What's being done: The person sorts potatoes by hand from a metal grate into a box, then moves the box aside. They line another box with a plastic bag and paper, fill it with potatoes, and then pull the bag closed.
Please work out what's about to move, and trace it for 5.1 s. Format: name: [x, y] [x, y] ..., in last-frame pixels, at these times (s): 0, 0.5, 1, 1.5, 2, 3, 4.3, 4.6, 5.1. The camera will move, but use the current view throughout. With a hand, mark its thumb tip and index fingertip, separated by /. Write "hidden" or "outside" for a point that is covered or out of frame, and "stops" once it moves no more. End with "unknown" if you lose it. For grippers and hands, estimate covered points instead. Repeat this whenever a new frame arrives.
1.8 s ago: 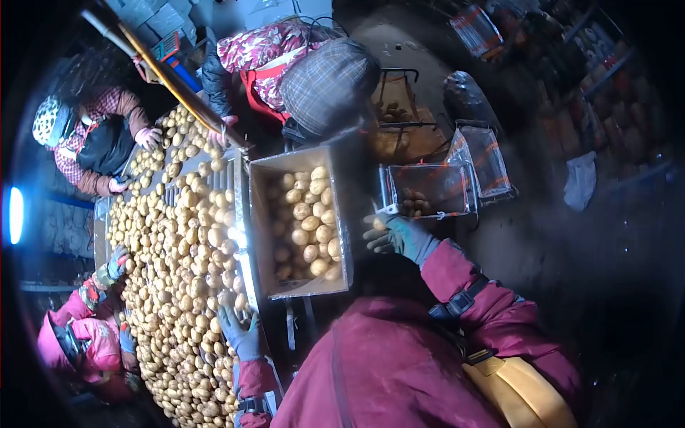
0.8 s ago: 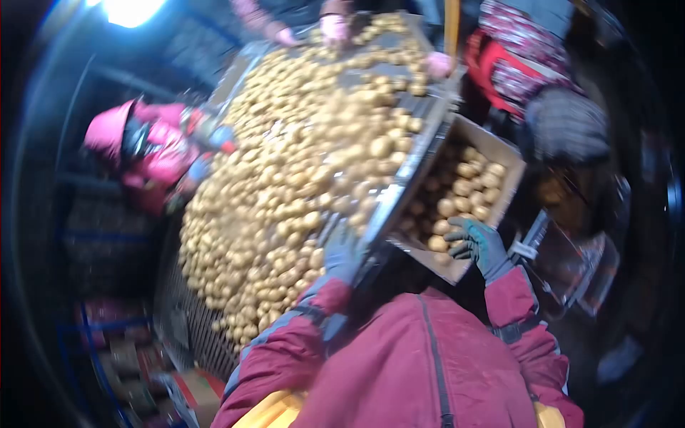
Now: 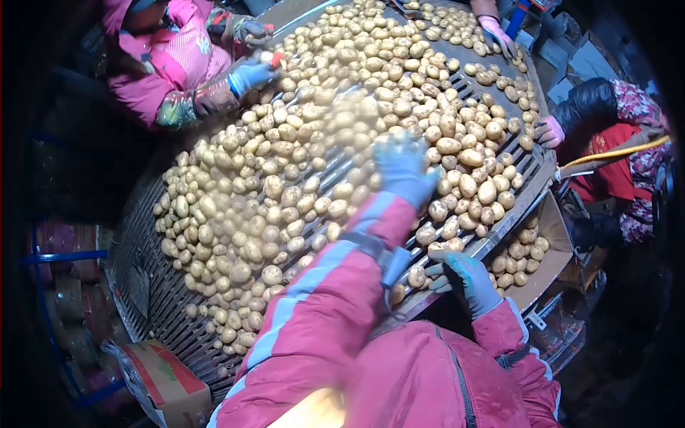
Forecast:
small potato: hidden hidden hidden [360, 163] [494, 297] hidden hidden hidden hidden
left hand: [439, 172]/[419, 141] [362, 226]/[355, 203] [365, 159]/[358, 145] [368, 168]/[365, 160] [464, 285]/[470, 255] [454, 280]/[458, 256] [363, 148]/[360, 134] [358, 189]/[354, 187] [390, 191]/[390, 180]
right hand: [454, 255]/[434, 256] [410, 255]/[396, 257] [422, 257]/[406, 262] [439, 272]/[420, 275] [491, 297]/[481, 295] [564, 307]/[551, 300] [437, 256]/[424, 257] [433, 257]/[419, 262] [439, 214]/[407, 230]

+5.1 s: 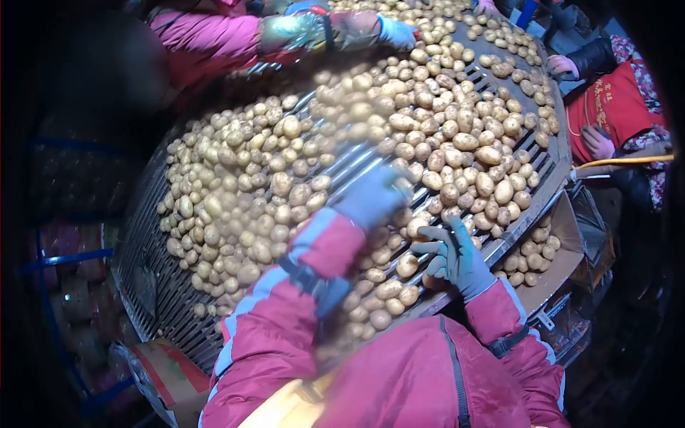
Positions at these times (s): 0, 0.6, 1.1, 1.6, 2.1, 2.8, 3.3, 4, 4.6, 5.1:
handful of small potatoes: [432, 280] [434, 278] [442, 274] [444, 275] [446, 276] [439, 274] [436, 264] [446, 268] [450, 273] [460, 289]
left hand: [408, 192]/[407, 179] [320, 163]/[322, 148] [328, 129]/[326, 121] [320, 131]/[323, 121] [319, 136]/[320, 126] [362, 179]/[360, 170] [327, 164]/[324, 152] [393, 129]/[391, 121] [384, 129]/[383, 126] [406, 168]/[393, 165]
right hand: [458, 218]/[423, 232] [443, 238]/[431, 255] [449, 245]/[438, 260] [453, 244]/[440, 256] [452, 245]/[438, 261] [447, 232]/[415, 251] [438, 245]/[421, 256] [437, 250]/[418, 256] [445, 248]/[425, 260] [465, 260]/[440, 271]

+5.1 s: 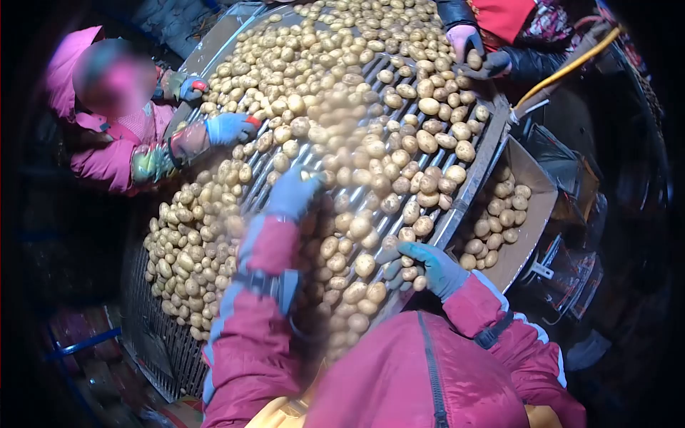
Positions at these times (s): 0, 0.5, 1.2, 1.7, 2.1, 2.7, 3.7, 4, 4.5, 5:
handful of small potatoes: [411, 273] [445, 279] [578, 232] [574, 176] hidden hidden hidden hidden hidden hidden
left hand: [324, 177]/[314, 177] [458, 286]/[453, 260] [499, 303]/[493, 274] [477, 305]/[473, 285] [405, 240]/[392, 218] [392, 197]/[387, 182] [312, 347]/[289, 340] [285, 387]/[271, 389] [273, 369]/[248, 369] [251, 381]/[242, 376]
right hand: [404, 243]/[385, 261] [447, 259]/[434, 271] [588, 215]/[576, 213] [592, 187]/[578, 184] [554, 214]/[536, 213] [452, 232]/[431, 244] [440, 226]/[424, 234] [437, 230]/[422, 235] [340, 398]/[327, 391] [283, 424]/[276, 411]

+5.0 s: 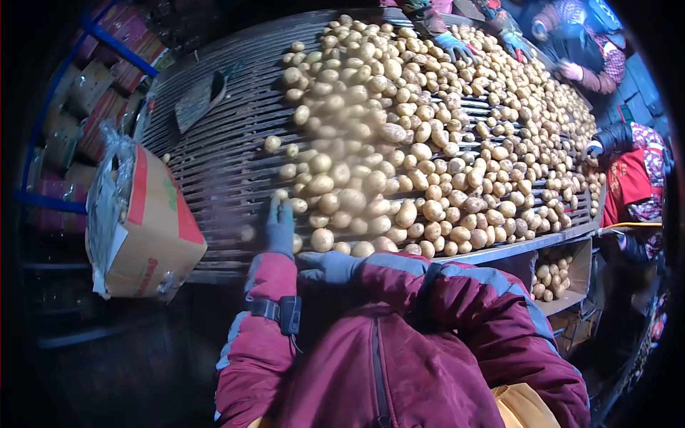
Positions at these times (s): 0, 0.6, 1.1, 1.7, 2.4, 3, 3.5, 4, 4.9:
left hand: [286, 208]/[280, 196] [390, 158]/[360, 149] [521, 134]/[504, 118] [311, 154]/[292, 148] [357, 83]/[332, 87] [466, 75]/[444, 69] [510, 121]/[501, 107] [349, 143]/[333, 140] [402, 85]/[392, 72]
right hand: [301, 278]/[294, 259] [401, 243]/[394, 229] [511, 176]/[501, 178] [562, 207]/[561, 200] [539, 214]/[551, 206] stops

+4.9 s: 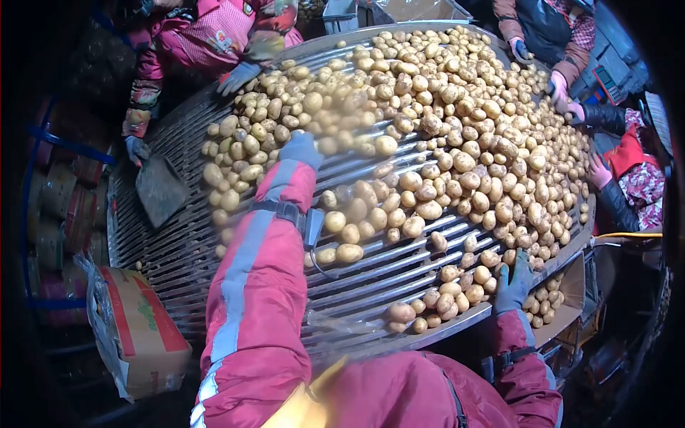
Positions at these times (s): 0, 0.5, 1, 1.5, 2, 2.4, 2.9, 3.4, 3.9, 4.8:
small potato: hidden hidden [345, 195] [383, 249] [506, 337] [519, 371] [529, 412] [545, 419] hidden hidden
left hand: [322, 154]/[309, 140] [359, 133]/[361, 129] [349, 197]/[355, 180] [399, 269]/[394, 250] [521, 361]/[541, 347] [514, 353]/[537, 327] [461, 325]/[490, 300] [452, 317]/[478, 291] [475, 329]/[489, 302] [301, 381]/[302, 381]
right hand: [506, 267]/[521, 251] [506, 268]/[522, 250] [507, 268]/[522, 250] [517, 272]/[522, 267] [537, 329]/[520, 327] [548, 371]/[532, 367] [549, 414]/[545, 404] outside/[552, 425] [562, 343]/[544, 339] [393, 367]/[388, 357]

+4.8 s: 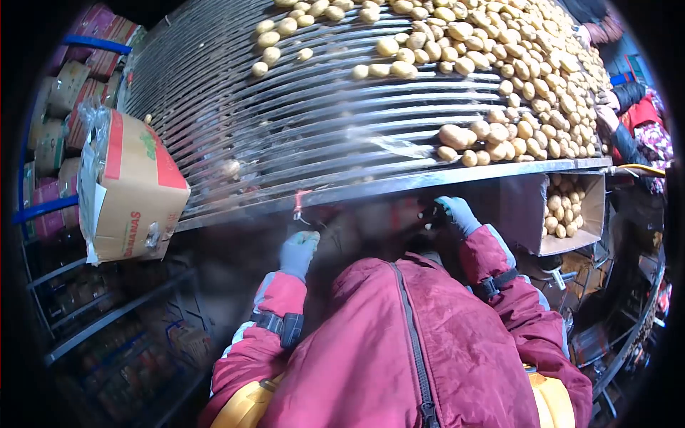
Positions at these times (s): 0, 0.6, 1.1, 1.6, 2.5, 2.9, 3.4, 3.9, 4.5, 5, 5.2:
cardboard banana box with plastic bags and paper: [131, 187] [131, 187] [131, 187] [131, 187] [131, 187] [131, 187] [131, 187] [131, 187] [130, 178] [122, 172] [128, 171]
thin white plastic strap: [319, 227] [351, 216] [287, 269] [246, 293] [308, 252] [411, 208] [391, 218] [352, 201] [147, 186] [73, 221] [68, 219]
left hand: [316, 234]/[317, 238] [336, 215]/[345, 215] [215, 279]/[230, 250] [115, 331]/[125, 302] [152, 291]/[164, 284] [351, 282]/[353, 253] [415, 247]/[416, 226] [352, 244]/[348, 244] [172, 267]/[171, 262] [153, 256]/[162, 243] [159, 256]/[167, 242]
right hand: [430, 221]/[426, 207] [380, 238]/[372, 227] [343, 282]/[330, 277] [396, 252]/[392, 250] [467, 214]/[456, 210] [448, 194]/[424, 190] [428, 193]/[398, 201] [341, 194]/[329, 179] [131, 211]/[130, 218] [90, 273]/[90, 266] [97, 266]/[100, 256]

